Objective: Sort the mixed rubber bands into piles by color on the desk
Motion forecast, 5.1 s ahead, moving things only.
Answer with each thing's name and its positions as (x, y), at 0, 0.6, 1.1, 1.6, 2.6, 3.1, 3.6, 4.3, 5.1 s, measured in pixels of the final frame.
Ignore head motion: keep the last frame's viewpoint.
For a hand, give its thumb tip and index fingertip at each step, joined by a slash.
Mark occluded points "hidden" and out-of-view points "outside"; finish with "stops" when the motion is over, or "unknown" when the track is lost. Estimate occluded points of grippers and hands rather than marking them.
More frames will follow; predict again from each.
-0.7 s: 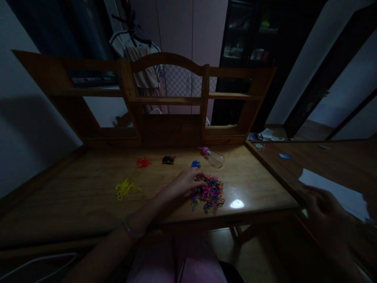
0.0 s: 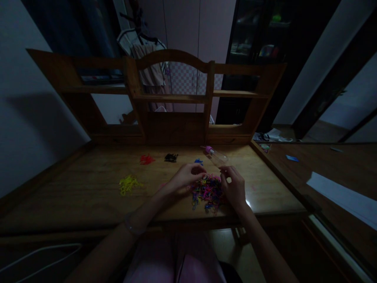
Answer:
red rubber band: hidden hidden hidden hidden (223, 169) (222, 169) (210, 162) (157, 163) (157, 163)
left hand: (207, 175)/(207, 175) (210, 176)/(209, 173) (199, 172)/(200, 167) (174, 158)/(177, 156) (214, 200)/(216, 201) (197, 186)/(196, 188) (140, 159)/(140, 159) (133, 194)/(134, 193) (172, 189)/(174, 189)
right hand: (223, 174)/(219, 171) (213, 179)/(210, 177) (219, 175)/(216, 173) (219, 174)/(217, 173) (225, 171)/(224, 170) (225, 171)/(222, 171) (211, 165)/(209, 166) (172, 150)/(169, 149) (191, 188)/(189, 187)

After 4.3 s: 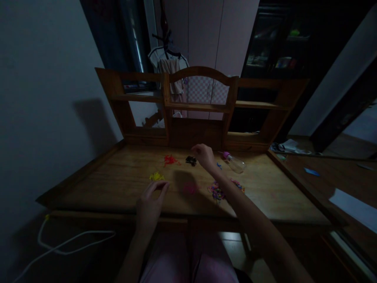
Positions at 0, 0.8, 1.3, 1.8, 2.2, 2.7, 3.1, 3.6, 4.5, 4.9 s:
small bunch of red rubber bands: hidden hidden hidden hidden hidden hidden (226, 192) (229, 189) (190, 182) (174, 180)
left hand: (169, 186)/(168, 186) (198, 187)/(199, 187) (189, 181)/(190, 187) (179, 186)/(180, 188) (194, 200)/(197, 200) (225, 198)/(225, 193) (226, 194)/(225, 193) (227, 190)/(226, 190) (187, 179)/(187, 181) (174, 176)/(172, 178)
right hand: (197, 152)/(193, 151) (213, 188)/(211, 188) (212, 183)/(208, 181) (224, 175)/(222, 174) (260, 190)/(259, 191) (266, 192)/(261, 193) (265, 190)/(261, 192) (234, 192)/(234, 187) (197, 182)/(195, 184) (218, 178)/(214, 180)

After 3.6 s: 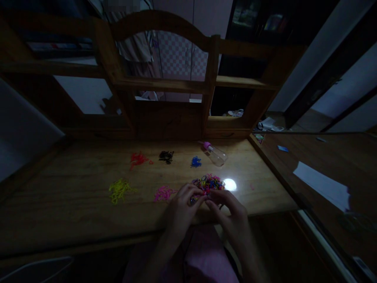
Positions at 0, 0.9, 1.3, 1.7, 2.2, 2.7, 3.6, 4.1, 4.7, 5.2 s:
small bunch of red rubber bands: (206, 197) (159, 193) (139, 193) (132, 160) hidden hidden hidden hidden hidden hidden
left hand: (204, 197)/(203, 197) (154, 193)/(156, 192) (138, 190)/(138, 189) (137, 162)/(133, 161) (153, 187)/(151, 180) (144, 194)/(141, 188) (142, 185)/(142, 178) (160, 173)/(163, 168) (204, 198)/(209, 196) (206, 196)/(207, 197)
right hand: (212, 203)/(211, 195) (169, 192)/(167, 194) (193, 185)/(189, 187) (239, 192)/(239, 189) (176, 199)/(171, 197) (176, 193)/(173, 194) (204, 162)/(203, 161) (248, 188)/(248, 187) (234, 194)/(234, 195) (229, 187)/(227, 186)

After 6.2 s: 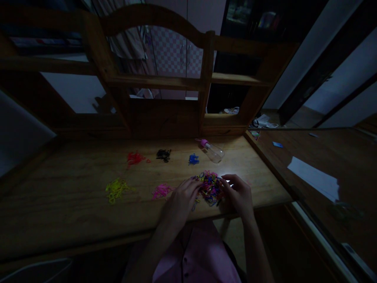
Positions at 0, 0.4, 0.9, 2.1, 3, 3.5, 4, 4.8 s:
small bunch of blue rubber bands: hidden (211, 189) (193, 188) (191, 188) (192, 188) (192, 188) (203, 188) (196, 194)
left hand: (197, 189)/(204, 184) (210, 191)/(212, 188) (189, 191)/(189, 190) (189, 192)/(191, 190) (190, 191)/(192, 191) (190, 191)/(192, 191) (198, 193)/(201, 188) (195, 195)/(198, 192)
right hand: (223, 180)/(223, 180) (216, 192)/(215, 188) (211, 180)/(210, 178) (212, 177)/(210, 177) (216, 176)/(215, 177) (216, 177)/(214, 180) (210, 185)/(208, 186) (211, 189)/(205, 182)

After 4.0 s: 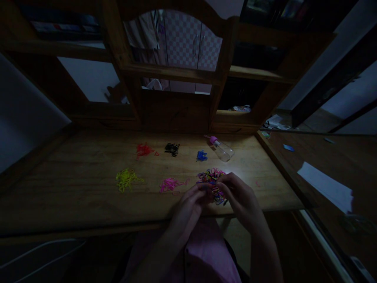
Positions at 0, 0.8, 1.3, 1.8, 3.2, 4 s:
small bunch of blue rubber bands: (212, 186) (205, 192) (153, 161) hidden (150, 157) (150, 157)
left hand: (207, 191)/(210, 186) (205, 192)/(210, 191) (158, 149)/(162, 146) (166, 152)/(167, 146) (217, 190)/(219, 189) (211, 189)/(211, 189)
right hand: (220, 184)/(218, 185) (222, 188)/(216, 180) (252, 182)/(248, 179) (251, 181)/(247, 179) (227, 207)/(226, 203) (236, 197)/(234, 196)

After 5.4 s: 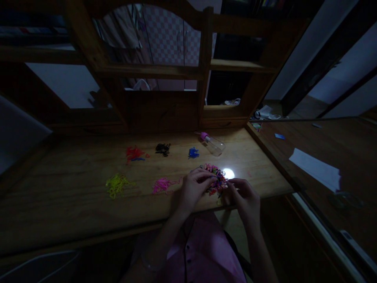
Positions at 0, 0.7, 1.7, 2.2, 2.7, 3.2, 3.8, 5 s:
small bunch of blue rubber bands: hidden hidden (210, 176) (201, 166) (205, 179) (202, 177) (187, 166) hidden
left hand: (216, 178)/(216, 177) (209, 172)/(207, 172) (214, 173)/(209, 173) (203, 168)/(200, 167) (206, 178)/(208, 174) (201, 172)/(206, 172) (183, 167)/(187, 160) (142, 161)/(140, 158)
right hand: (230, 184)/(230, 182) (228, 182)/(228, 181) (214, 185)/(213, 181) (219, 184)/(217, 181) (222, 182)/(223, 178) (226, 181)/(226, 177) (231, 180)/(232, 178) (235, 181)/(235, 180)

